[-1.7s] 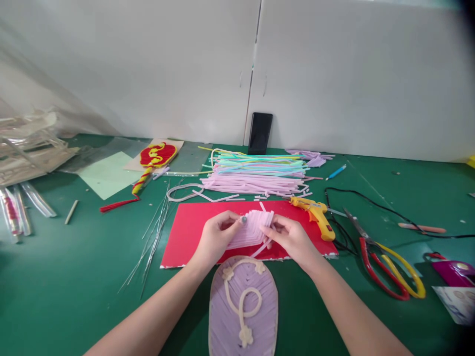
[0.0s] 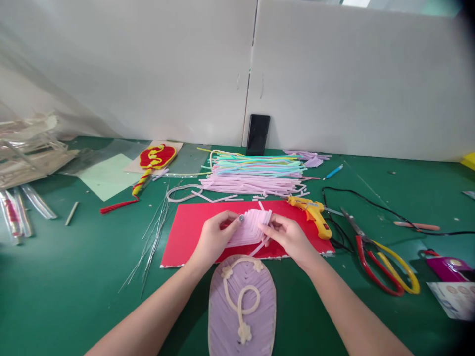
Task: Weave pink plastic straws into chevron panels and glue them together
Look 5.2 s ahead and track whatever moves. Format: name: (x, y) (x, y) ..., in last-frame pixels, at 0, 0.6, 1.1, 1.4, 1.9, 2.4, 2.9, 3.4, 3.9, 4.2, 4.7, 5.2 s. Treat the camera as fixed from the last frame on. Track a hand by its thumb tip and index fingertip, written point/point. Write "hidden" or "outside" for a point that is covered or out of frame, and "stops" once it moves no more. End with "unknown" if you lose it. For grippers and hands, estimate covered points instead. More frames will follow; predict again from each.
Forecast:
pink chevron panel: (249, 227) (250, 227) (239, 215) (238, 214) (245, 222) (246, 223) (246, 224) (246, 224) (248, 222) (251, 225) (251, 228) (244, 226)
bent pink straw: (266, 236) (267, 235) (271, 221) (269, 225) (264, 229) (262, 229) (261, 231) (262, 229) (264, 229) (268, 231) (268, 234) (261, 239)
left hand: (242, 219)/(242, 222) (249, 227)/(246, 222) (244, 218)/(242, 216) (242, 217)/(240, 214) (250, 226)/(246, 221) (250, 229)/(247, 226) (250, 238)/(250, 229) (253, 237)/(250, 225) (249, 242)/(249, 229) (253, 248)/(254, 238) (253, 245)/(254, 239) (249, 237)/(246, 233)
right hand: (260, 227)/(258, 224) (261, 228)/(257, 224) (273, 213)/(276, 194) (270, 216)/(273, 198) (263, 223)/(267, 226) (262, 223)/(268, 229) (260, 226)/(264, 227) (261, 225)/(262, 227) (263, 222)/(265, 226) (269, 218)/(267, 222) (267, 220)/(267, 223) (264, 222)/(264, 224)

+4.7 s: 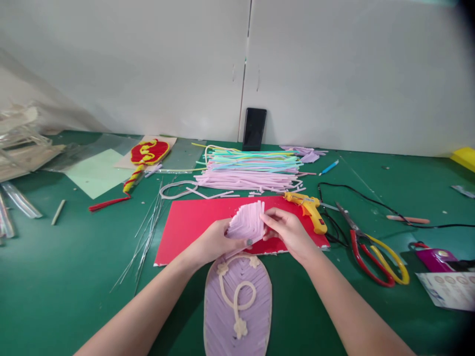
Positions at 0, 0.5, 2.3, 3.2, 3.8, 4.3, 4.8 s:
pink chevron panel: (246, 224) (239, 223) (231, 215) (231, 220) stops
bent pink straw: (263, 230) (256, 235) (248, 228) stops
yellow hot glue gun: (309, 206) (309, 206) hidden (284, 202) stops
left hand: (248, 242)/(249, 235) (244, 233)/(242, 229) (239, 218)/(234, 221) (239, 220)/(240, 220) stops

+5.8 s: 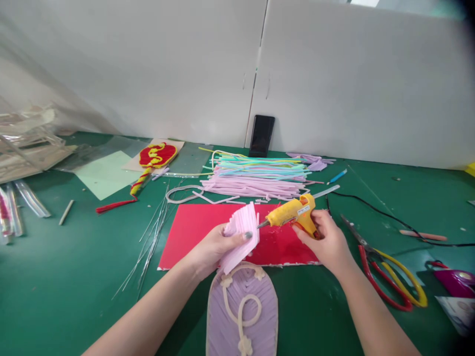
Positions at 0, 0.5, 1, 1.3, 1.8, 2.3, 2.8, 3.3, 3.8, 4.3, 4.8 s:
pink chevron panel: (242, 234) (242, 237) (243, 239) (243, 239) (243, 240) (245, 241) (245, 242) (245, 242) (240, 230) (229, 218) (234, 222)
yellow hot glue gun: (298, 211) (299, 209) (301, 208) (301, 207) (303, 207) (304, 206) (304, 205) (305, 204) (310, 212) stops
left hand: (252, 236)/(251, 235) (253, 240)/(250, 239) (254, 243)/(252, 240) (255, 244)/(252, 241) (256, 246)/(254, 242) (256, 248)/(255, 244) (256, 249)/(257, 243) (256, 249)/(256, 243) (251, 232)/(249, 232) (238, 218)/(237, 219) (244, 222)/(242, 223)
right hand: (295, 227)/(302, 218) (296, 226)/(303, 216) (297, 225)/(305, 216) (297, 224)/(305, 216) (298, 223)/(306, 215) (298, 222)/(306, 215) (298, 222)/(306, 214) (298, 221)/(308, 212) (307, 219)/(318, 213) (285, 225)/(285, 227) (261, 244)/(261, 243)

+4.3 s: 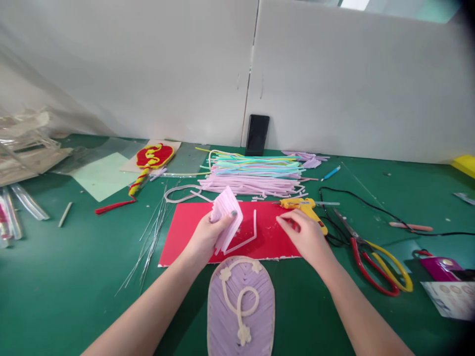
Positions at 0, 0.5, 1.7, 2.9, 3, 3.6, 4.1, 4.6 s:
pink chevron panel: (226, 215) (231, 218) (235, 222) (233, 221) (233, 221) (236, 224) stops
bent pink straw: (255, 236) (254, 239) (264, 223) (255, 229) stops
left hand: (235, 214)/(234, 215) (241, 218)/(239, 219) (246, 222)/(241, 224) (243, 222)/(236, 226) (243, 223)/(238, 227) (245, 225)/(239, 230) stops
right hand: (280, 220)/(281, 222) (258, 239)/(258, 238) (264, 218)/(267, 217) (256, 229)/(255, 223) (257, 228)/(256, 222) (255, 230)/(255, 227) stops

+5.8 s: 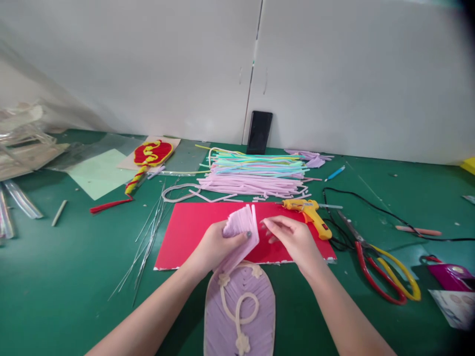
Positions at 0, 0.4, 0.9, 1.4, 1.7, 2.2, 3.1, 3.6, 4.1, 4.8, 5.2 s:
pink chevron panel: (240, 235) (249, 249) (251, 256) (245, 254) (242, 257) (240, 255) (240, 256) (240, 256) (241, 256) (241, 256) (232, 241)
bent pink straw: (258, 241) (266, 262) (270, 272) (263, 267) (260, 267) (258, 264) (259, 266) (259, 266) (260, 266) (259, 266) (250, 238)
left hand: (247, 234)/(245, 235) (254, 251)/(254, 251) (261, 259)/(262, 254) (254, 243)/(256, 243) (254, 235)/(252, 238) (250, 232)/(249, 234) (252, 233)/(252, 235) (252, 233)/(252, 235) (252, 233)/(252, 235) (251, 233)/(251, 234) (235, 215)/(233, 217)
right hand: (266, 222)/(262, 223) (267, 225)/(262, 223) (267, 230)/(265, 229) (263, 230)/(264, 232) (257, 232)/(258, 233) (259, 230)/(258, 229) (258, 230)/(258, 232) (258, 230)/(259, 232) (258, 230)/(259, 232) (260, 227)/(259, 228) (253, 237)/(252, 240)

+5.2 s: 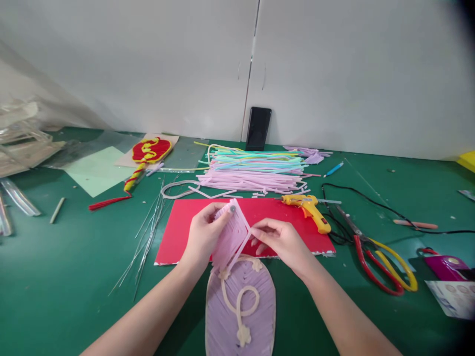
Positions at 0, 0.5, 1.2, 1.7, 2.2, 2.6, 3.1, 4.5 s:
left hand: (234, 209)/(232, 212) (244, 221)/(238, 208) (244, 223)/(235, 206) (241, 222)/(234, 206) (242, 223)/(235, 207) (243, 224)/(236, 208) (239, 215)/(237, 210) (224, 208)/(230, 201)

